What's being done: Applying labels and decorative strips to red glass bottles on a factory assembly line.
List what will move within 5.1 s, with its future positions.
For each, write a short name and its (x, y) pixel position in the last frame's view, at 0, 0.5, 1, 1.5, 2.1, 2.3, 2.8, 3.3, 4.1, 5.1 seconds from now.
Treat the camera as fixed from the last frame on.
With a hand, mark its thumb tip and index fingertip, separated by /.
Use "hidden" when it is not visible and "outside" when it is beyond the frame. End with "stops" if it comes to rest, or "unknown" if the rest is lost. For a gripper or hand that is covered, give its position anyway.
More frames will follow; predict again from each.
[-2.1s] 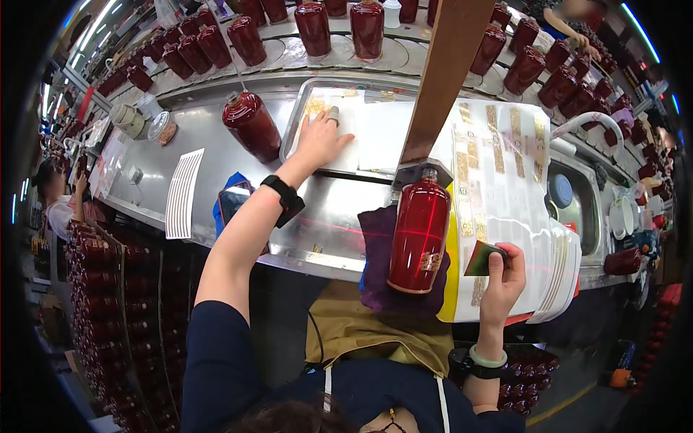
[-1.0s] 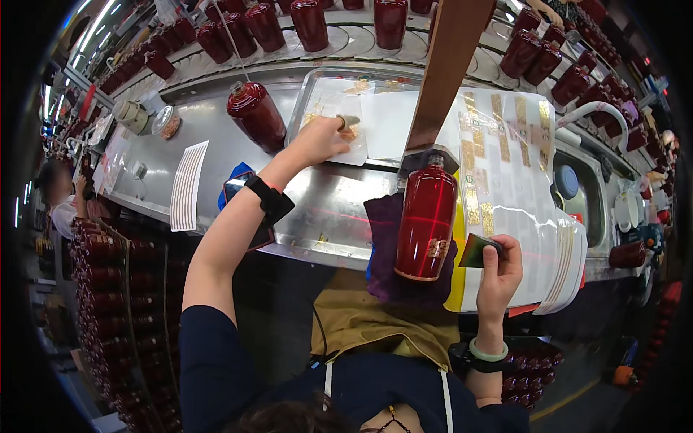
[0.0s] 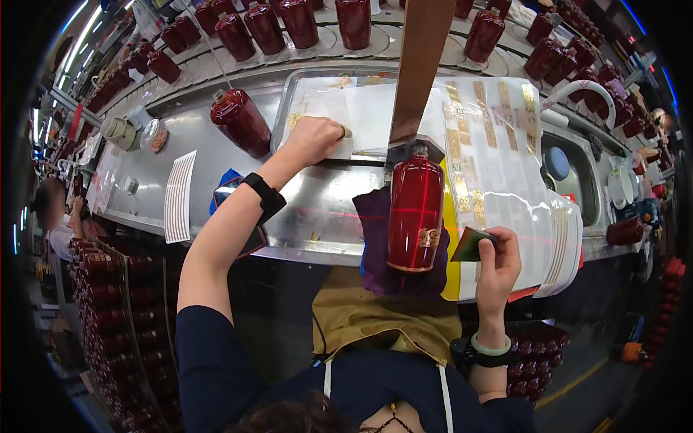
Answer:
dark green scraper card: (472, 245) (485, 230) (492, 222) (484, 219) (506, 148) (493, 149) (460, 154) (471, 155) (477, 193) (478, 188)
square gold character decal: hidden hidden hidden hidden (352, 115) (376, 101) (398, 144) (417, 146) (433, 156) (430, 178)
square gold character decal: hidden hidden hidden hidden (342, 112) (362, 103) (383, 143) (397, 134) (412, 149) (416, 171)
left hand: (336, 140)/(332, 138) (326, 123)/(326, 107) (329, 139)/(324, 118) (329, 137)/(325, 123) (339, 101)/(336, 95) (349, 92)/(349, 86) (378, 129)/(381, 110) (399, 154)/(396, 126) (403, 165)/(411, 135) (413, 191)/(415, 148)
right hand: (483, 240)/(486, 232) (475, 216)/(475, 200) (469, 211)/(472, 214) (461, 208)/(462, 210) (481, 133)/(478, 134) (453, 138)/(460, 119) (418, 140)/(425, 137) (432, 138)/(433, 133) (429, 187)/(435, 169) (439, 179)/(440, 166)

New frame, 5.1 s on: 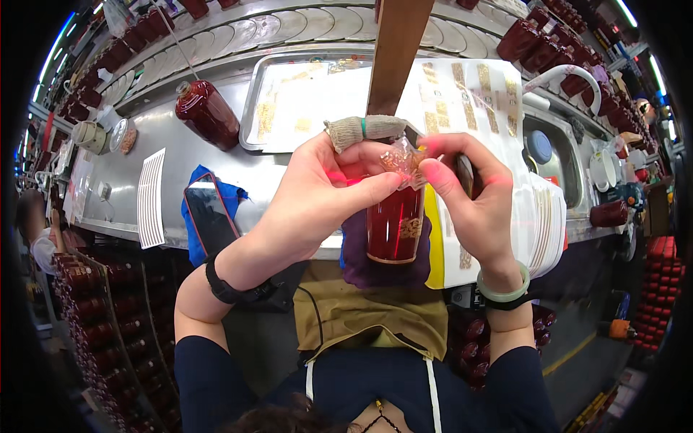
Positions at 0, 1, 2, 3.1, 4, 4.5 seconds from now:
red glass bottle: (395, 213) (395, 213) (396, 200) stops
dark green scraper card: (465, 175) (486, 211) (487, 211) (441, 195) (443, 205) (447, 204)
square gold character decal: (413, 166) (432, 197) (463, 197) (399, 193) (401, 190) (402, 188)
square gold character decal: (398, 159) (328, 120) (345, 125) stops
left hand: (396, 181)/(396, 134) (323, 112)/(318, 92) (385, 270)/(370, 166) (392, 193)/(371, 153) (384, 175)/(372, 150) (371, 175)/(373, 157)
right hand: (423, 166)/(424, 152) (440, 201)/(446, 195) (462, 194)/(470, 200) (409, 184)/(419, 181) (412, 183)/(423, 184) (423, 181)/(424, 185)

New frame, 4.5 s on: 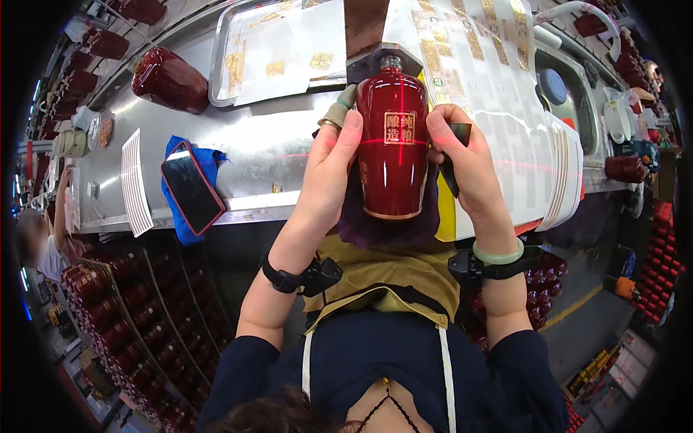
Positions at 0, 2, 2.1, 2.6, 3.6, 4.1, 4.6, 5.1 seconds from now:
dark green scraper card: (456, 146) (421, 187) (421, 187) (421, 186) (444, 128) (437, 122) (367, 111) (395, 135)
left hand: (359, 115)/(361, 94) (389, 135)/(366, 97) (389, 136)/(367, 98) (388, 133)/(368, 98) (380, 115)/(361, 88) (403, 139)/(373, 99) (406, 224)/(340, 141) (395, 209)/(338, 141)
right hand: (424, 118)/(425, 123) (419, 168)/(422, 153) (420, 169)/(422, 153) (419, 169)/(424, 154) (408, 126)/(421, 119) (445, 109)/(431, 78) (396, 117)/(381, 99) (425, 151)/(409, 147)

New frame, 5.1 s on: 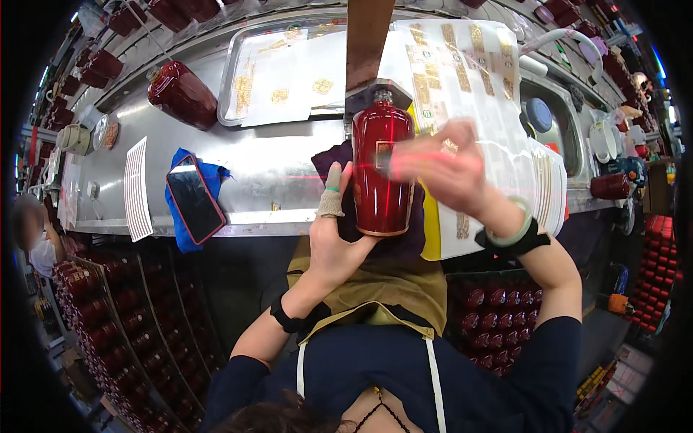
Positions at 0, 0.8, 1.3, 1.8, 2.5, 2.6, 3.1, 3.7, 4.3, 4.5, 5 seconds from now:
red glass bottle: (382, 167) (383, 165) (382, 167) (379, 169) (381, 168) (382, 167) (383, 167) (386, 167) (383, 167) (381, 163) (414, 236)
dark green scraper card: (387, 160) (383, 168) (419, 142) (373, 90) (400, 103) (370, 211) (399, 94) (482, 95) (405, 195) (394, 208) (512, 172)
left hand: (385, 229)/(336, 164) (295, 138)/(326, 112) (378, 129)/(367, 104) (299, 153)/(334, 128) (377, 229)/(341, 177) (377, 229)/(343, 175) (383, 227)/(343, 171) (359, 145)/(360, 128) (376, 133)/(378, 135) (367, 128)/(371, 132) (408, 212)/(414, 183)
right hand: (413, 174)/(398, 171) (407, 179)/(393, 180) (430, 152)/(424, 139) (387, 97)/(384, 84) (407, 133)/(399, 126) (397, 217)/(384, 217) (406, 103)/(407, 90) (485, 98)/(492, 79) (420, 221)/(409, 209) (418, 222)/(406, 211) (475, 168)/(481, 146)

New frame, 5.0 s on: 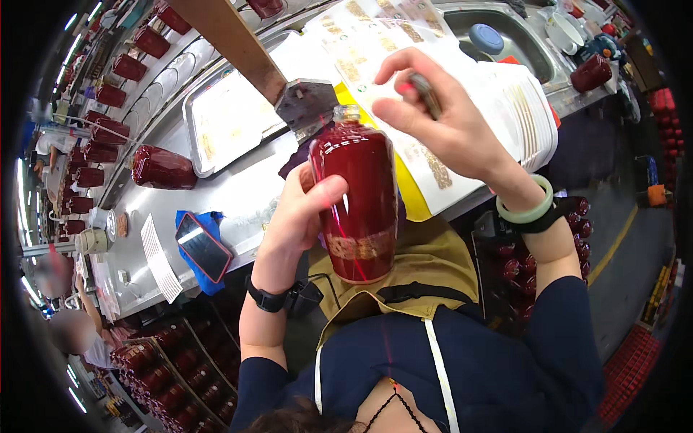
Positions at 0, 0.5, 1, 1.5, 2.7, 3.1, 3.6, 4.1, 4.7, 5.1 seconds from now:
red glass bottle: (355, 198) (509, 227) (511, 306) (512, 295) hidden hidden hidden hidden hidden hidden
red glass bottle: (165, 169) (165, 169) (165, 169) (165, 169) (255, 176) (336, 158) (336, 163) (326, 153) stops
dark green scraper card: (424, 94) (561, 204) hidden hidden hidden hidden hidden hidden hidden hidden
glossy white backing sheet: hidden hidden hidden hidden (255, 85) (255, 85) (255, 85) (255, 85) (288, 82) (288, 84)
left hand: (339, 179)/(356, 153) (447, 254)/(427, 124) (454, 180)/(466, 143) (422, 200)/(432, 165) (208, 158)/(241, 134) (297, 129)/(322, 126) (331, 146)/(324, 146) (254, 113)/(247, 106) (286, 135)/(278, 109) (268, 147)/(259, 128)
right hand: (377, 110)/(383, 88) (528, 199)/(528, 183) (521, 306)/(520, 311) (515, 294)/(515, 298) (329, 229)/(291, 159) (358, 221)/(355, 124) (365, 216)/(366, 134) (364, 93)/(372, 80) (298, 43)/(303, 27) (300, 45)/(299, 29)

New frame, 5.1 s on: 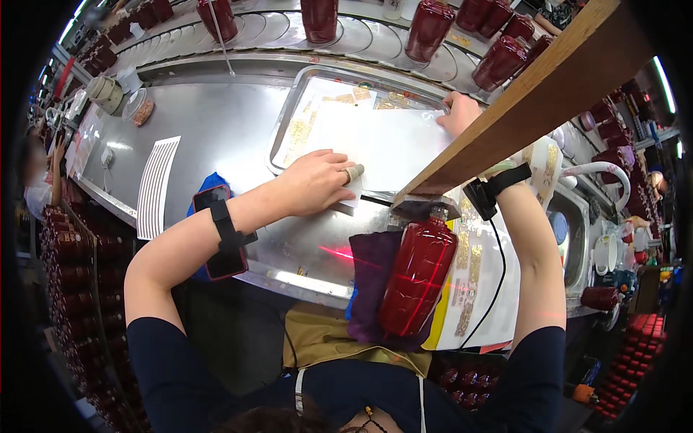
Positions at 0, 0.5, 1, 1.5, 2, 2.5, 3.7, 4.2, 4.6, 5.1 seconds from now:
glossy white backing sheet: (403, 146) (403, 146) (398, 151) (400, 153) (409, 153) (439, 131) (555, 364) hidden hidden hidden
small gold decal: hidden hidden hidden hidden hidden (384, 100) hidden (361, 174) hidden hidden
left hand: (351, 196)/(356, 170) (350, 158)/(341, 142) (344, 153)/(333, 139) (370, 110)/(367, 95) (393, 93)/(395, 89) (395, 87)/(396, 71) (340, 129)/(349, 114) (357, 175)/(361, 140) (353, 147)/(361, 141) (342, 146)/(347, 138)
right hand: (438, 119)/(448, 103) (434, 120)/(428, 102) (431, 122)/(433, 116) (430, 123)/(435, 118) (431, 127)/(436, 125) (485, 96)/(481, 91) (549, 389)/(551, 385) (563, 320)/(569, 313) (509, 304)/(514, 298) (486, 284)/(488, 278)

